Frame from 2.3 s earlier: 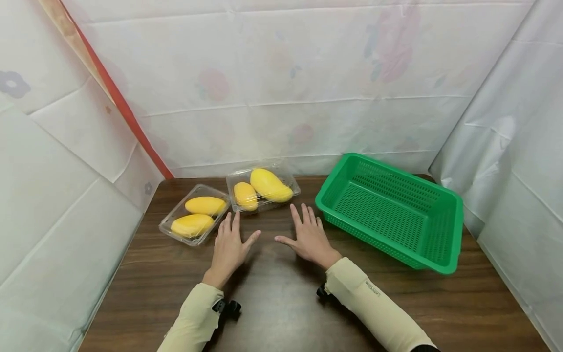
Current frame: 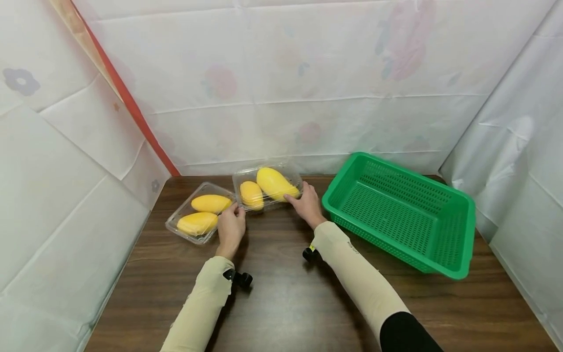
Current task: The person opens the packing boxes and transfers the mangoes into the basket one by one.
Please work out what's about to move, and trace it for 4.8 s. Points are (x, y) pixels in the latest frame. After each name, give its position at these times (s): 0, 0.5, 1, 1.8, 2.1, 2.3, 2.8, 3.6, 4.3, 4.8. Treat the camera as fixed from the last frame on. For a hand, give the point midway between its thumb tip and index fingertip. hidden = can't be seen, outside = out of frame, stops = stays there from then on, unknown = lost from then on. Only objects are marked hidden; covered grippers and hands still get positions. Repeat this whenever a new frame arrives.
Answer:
clear plastic clamshell box: (268, 187) (269, 191) (270, 198) (272, 211) (273, 215) (273, 218) (272, 222) stops
large yellow mango: (276, 185) (277, 190) (279, 197) (280, 211) (281, 215) (282, 219) stops
left hand: (232, 207) (230, 209) (229, 218) (226, 232) (226, 236) (225, 240) (225, 244) (247, 254) (272, 248) (286, 246)
right hand: (286, 188) (287, 194) (288, 203) (291, 222) (294, 228) (296, 233) (300, 241) stops

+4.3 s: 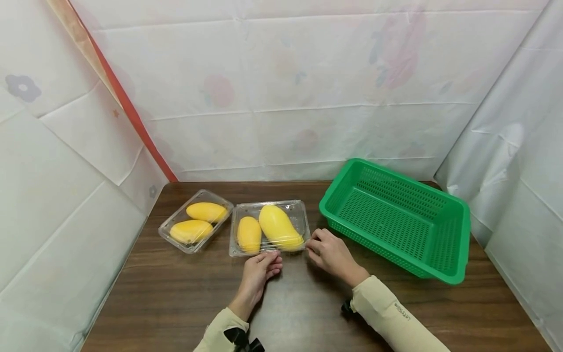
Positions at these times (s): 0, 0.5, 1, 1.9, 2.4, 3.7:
left hand: (270, 254) (284, 251) (283, 250) (282, 254) (290, 250) unknown

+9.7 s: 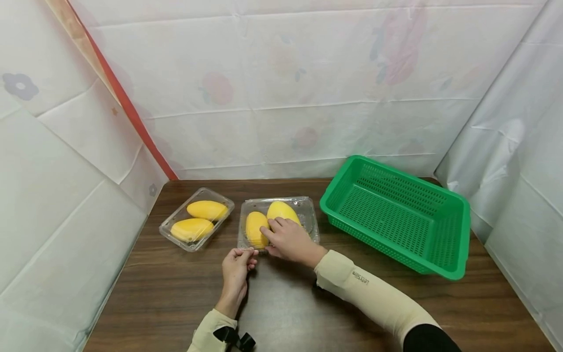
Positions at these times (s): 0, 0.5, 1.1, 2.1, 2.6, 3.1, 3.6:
left hand: (243, 251) (244, 251) (244, 252) (242, 253) (237, 247) (234, 243) unknown
right hand: (257, 239) (253, 239) (253, 239) (261, 210) (265, 206) (275, 198) unknown

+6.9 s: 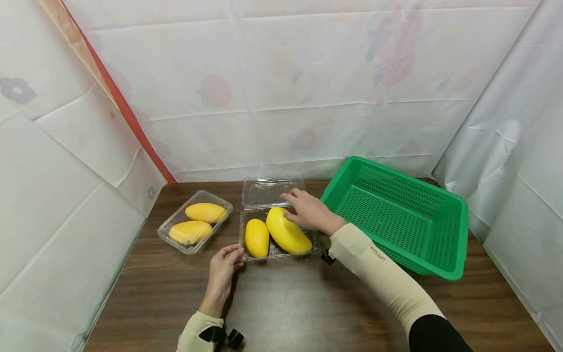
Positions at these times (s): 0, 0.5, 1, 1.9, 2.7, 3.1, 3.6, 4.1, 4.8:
right hand: (274, 206) (272, 215) (270, 223) (267, 226) (267, 223) (268, 220) (267, 223) (267, 225) unknown

